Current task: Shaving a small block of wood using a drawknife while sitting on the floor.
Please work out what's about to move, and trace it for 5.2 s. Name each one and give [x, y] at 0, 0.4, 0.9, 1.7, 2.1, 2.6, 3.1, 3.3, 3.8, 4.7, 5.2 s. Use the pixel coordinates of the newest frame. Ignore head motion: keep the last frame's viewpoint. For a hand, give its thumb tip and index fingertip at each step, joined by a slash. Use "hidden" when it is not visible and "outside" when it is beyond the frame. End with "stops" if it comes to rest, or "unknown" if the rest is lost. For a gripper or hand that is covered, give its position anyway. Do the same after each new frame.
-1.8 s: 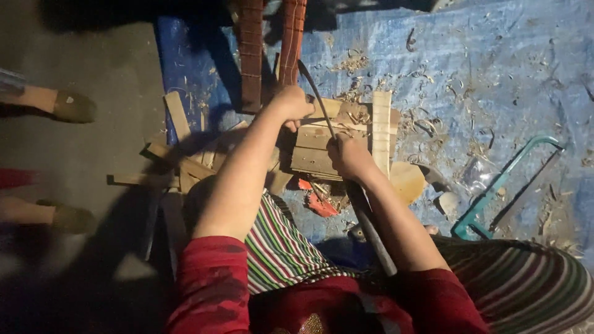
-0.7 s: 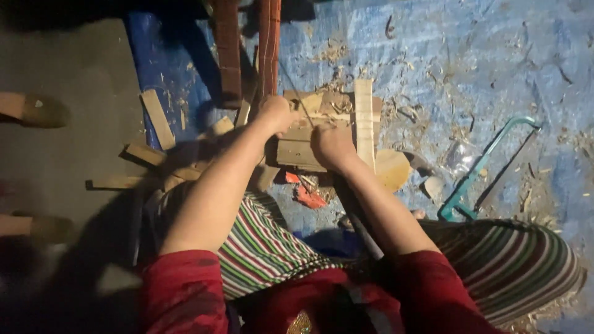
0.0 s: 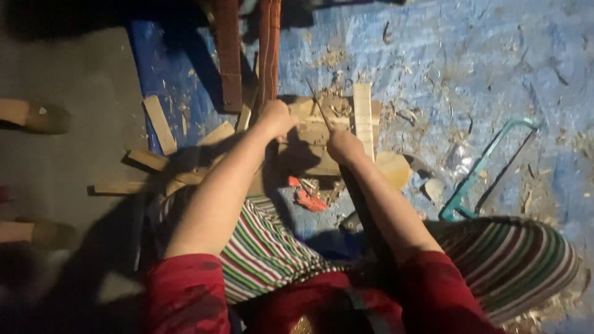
long-handled hooked knife: [345, 167] [349, 166] [350, 167] [349, 168] [344, 164] [338, 168] [335, 171] [338, 171] [334, 157] [341, 156] [333, 155]
flat tan wood block: [296, 111] [294, 104] [295, 110] [289, 104] [295, 102] [306, 101] [307, 101] [304, 100] [299, 103] stops
left hand: [293, 115]/[280, 117] [291, 113]/[280, 115] [293, 115]/[284, 120] [287, 112]/[278, 119] [286, 110]/[278, 105] [301, 97]/[283, 85] [300, 84]/[285, 85] [288, 98]/[280, 85] [300, 109]/[289, 101] [292, 117]/[283, 110] [293, 115]/[283, 108]
right hand: [332, 134]/[335, 141] [330, 133]/[335, 140] [333, 135]/[336, 138] [337, 141]/[340, 142] [328, 146]/[327, 145] [321, 149]/[315, 146] [319, 152]/[315, 149] [321, 150]/[317, 153] [322, 142]/[324, 131] [322, 145]/[323, 142] [316, 146]/[317, 142]

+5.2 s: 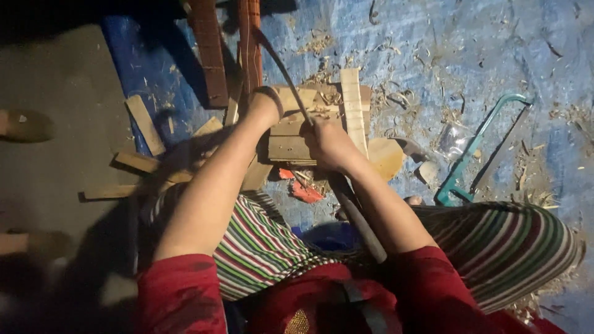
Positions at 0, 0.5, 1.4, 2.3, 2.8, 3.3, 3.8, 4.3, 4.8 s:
long-handled hooked knife: [324, 148] [321, 155] [331, 152] [338, 156] [333, 158] [339, 156] [338, 164] stops
left hand: [282, 109]/[271, 102] [287, 114]/[272, 100] [280, 100]/[265, 96] [277, 98]/[263, 93] [273, 101]/[266, 97] [274, 95]/[276, 91] [293, 95]/[279, 87] [291, 87]/[267, 85] [290, 90]/[271, 95]
right hand: [306, 141]/[307, 136] [301, 138]/[308, 140] [314, 139]/[317, 137] [324, 137]/[327, 134] [317, 136]/[321, 131] [319, 138]/[324, 143] [322, 147]/[326, 149] [320, 140]/[323, 149] [318, 139]/[321, 148]

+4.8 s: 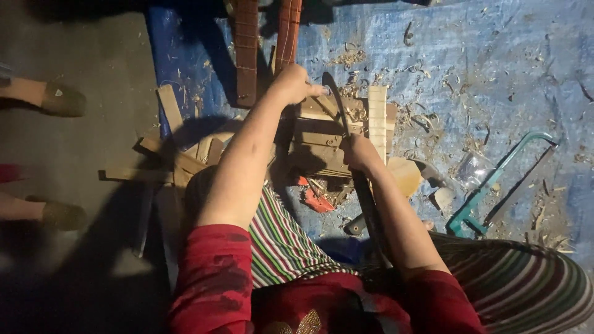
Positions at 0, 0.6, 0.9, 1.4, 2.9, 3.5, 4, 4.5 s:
left hand: [322, 92]/[303, 94] [325, 86]/[300, 85] [322, 84]/[296, 83] [316, 82]/[295, 83] [315, 75]/[297, 87] [313, 82]/[300, 83] [313, 84]/[300, 87] [313, 86]/[299, 92]

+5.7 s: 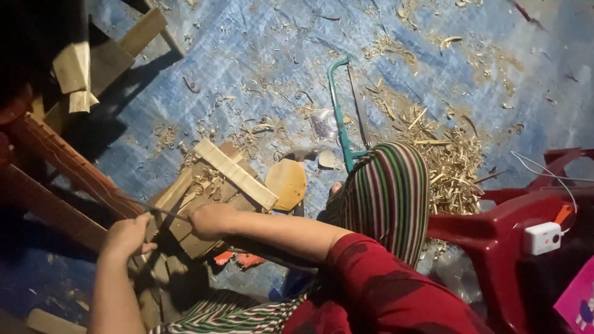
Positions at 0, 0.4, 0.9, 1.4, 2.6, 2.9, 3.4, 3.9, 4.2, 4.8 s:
long-handled hooked knife: [223, 238] [208, 243] [227, 251] [236, 242] [241, 235] [224, 245] [232, 247] [234, 241] [243, 238] [239, 243]
flat tan wood block: [162, 206] [159, 218] [155, 218] [151, 224] [151, 239] [147, 237] [150, 242] [143, 239] [149, 248] [149, 245]
left hand: [145, 215]/[151, 244] [147, 238]/[151, 247] [148, 236]/[144, 243] [152, 240]/[143, 244] [150, 255]/[144, 259] [152, 257]/[142, 259] [154, 259]/[144, 261] [153, 256]/[145, 262] [146, 256]/[140, 262] [145, 259]/[139, 262]
right hand: [199, 223]/[194, 219] [193, 235]/[194, 239] [194, 250]/[205, 242] [203, 232]/[212, 235] [205, 233]/[208, 232] [187, 254]/[192, 246] [194, 243]/[200, 242] [199, 241]/[205, 239] [204, 228]/[213, 227] [204, 233]/[208, 232]

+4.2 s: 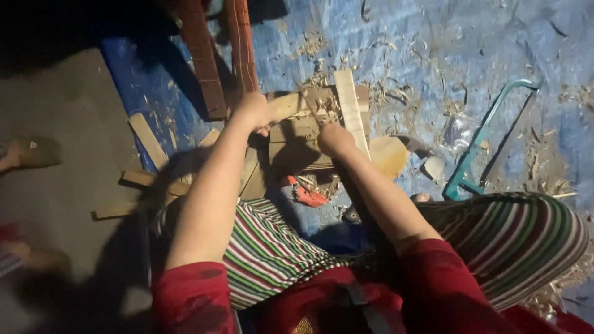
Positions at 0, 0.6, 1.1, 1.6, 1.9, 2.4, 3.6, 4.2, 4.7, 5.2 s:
long-handled hooked knife: [338, 162] [332, 163] [344, 156] [356, 182] [356, 182] [356, 182] [343, 157] [330, 159] [330, 152] [335, 154]
flat tan wood block: [276, 109] [278, 107] [277, 87] [334, 97] [324, 127] [318, 120] [275, 98] [282, 97] stops
left hand: [270, 114]/[261, 115] [270, 116]/[261, 115] [262, 108]/[260, 94] [292, 130]/[297, 84] [313, 138]/[307, 107] [317, 117]/[297, 114] [271, 92]/[269, 84] [273, 93]/[261, 83] [271, 94]/[262, 83] [267, 96]/[260, 84]
right hand: [322, 129]/[326, 134] [318, 132]/[320, 135] [328, 135]/[332, 127] [381, 87]/[371, 82] [356, 99]/[361, 102] [325, 127]/[325, 116] [320, 133]/[325, 136] [313, 133]/[316, 127] [315, 132]/[316, 129] [316, 131]/[319, 130]

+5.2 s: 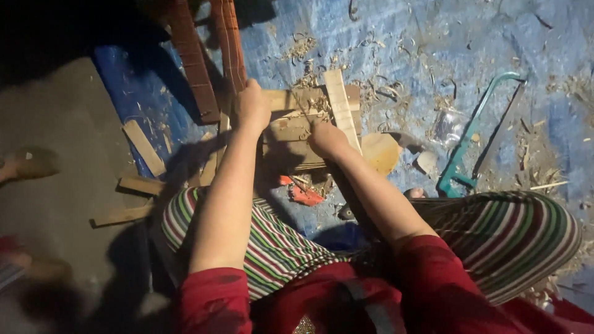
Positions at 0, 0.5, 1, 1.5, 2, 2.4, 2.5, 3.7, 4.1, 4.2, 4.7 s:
long-handled hooked knife: [330, 160] [331, 156] [332, 161] [333, 159] [336, 164] [339, 156] [333, 158] [333, 151] [326, 153] [321, 148] [324, 152]
left hand: [261, 104]/[254, 92] [266, 100]/[252, 86] [267, 98]/[253, 85] [265, 97]/[254, 81] [271, 100]/[254, 87] [274, 97]/[258, 83] [274, 95]/[259, 83] [267, 98]/[266, 92] [274, 100]/[264, 85] [269, 98]/[259, 88] [271, 99]/[267, 86]
right hand: [312, 137]/[315, 136] [314, 134]/[318, 130] [313, 133]/[317, 129] [314, 127]/[317, 131] [317, 136]/[322, 133] [321, 136]/[320, 136] [314, 138]/[317, 133] [317, 136]/[321, 133] [309, 137]/[305, 134] [304, 135]/[304, 131] [306, 133]/[309, 133]

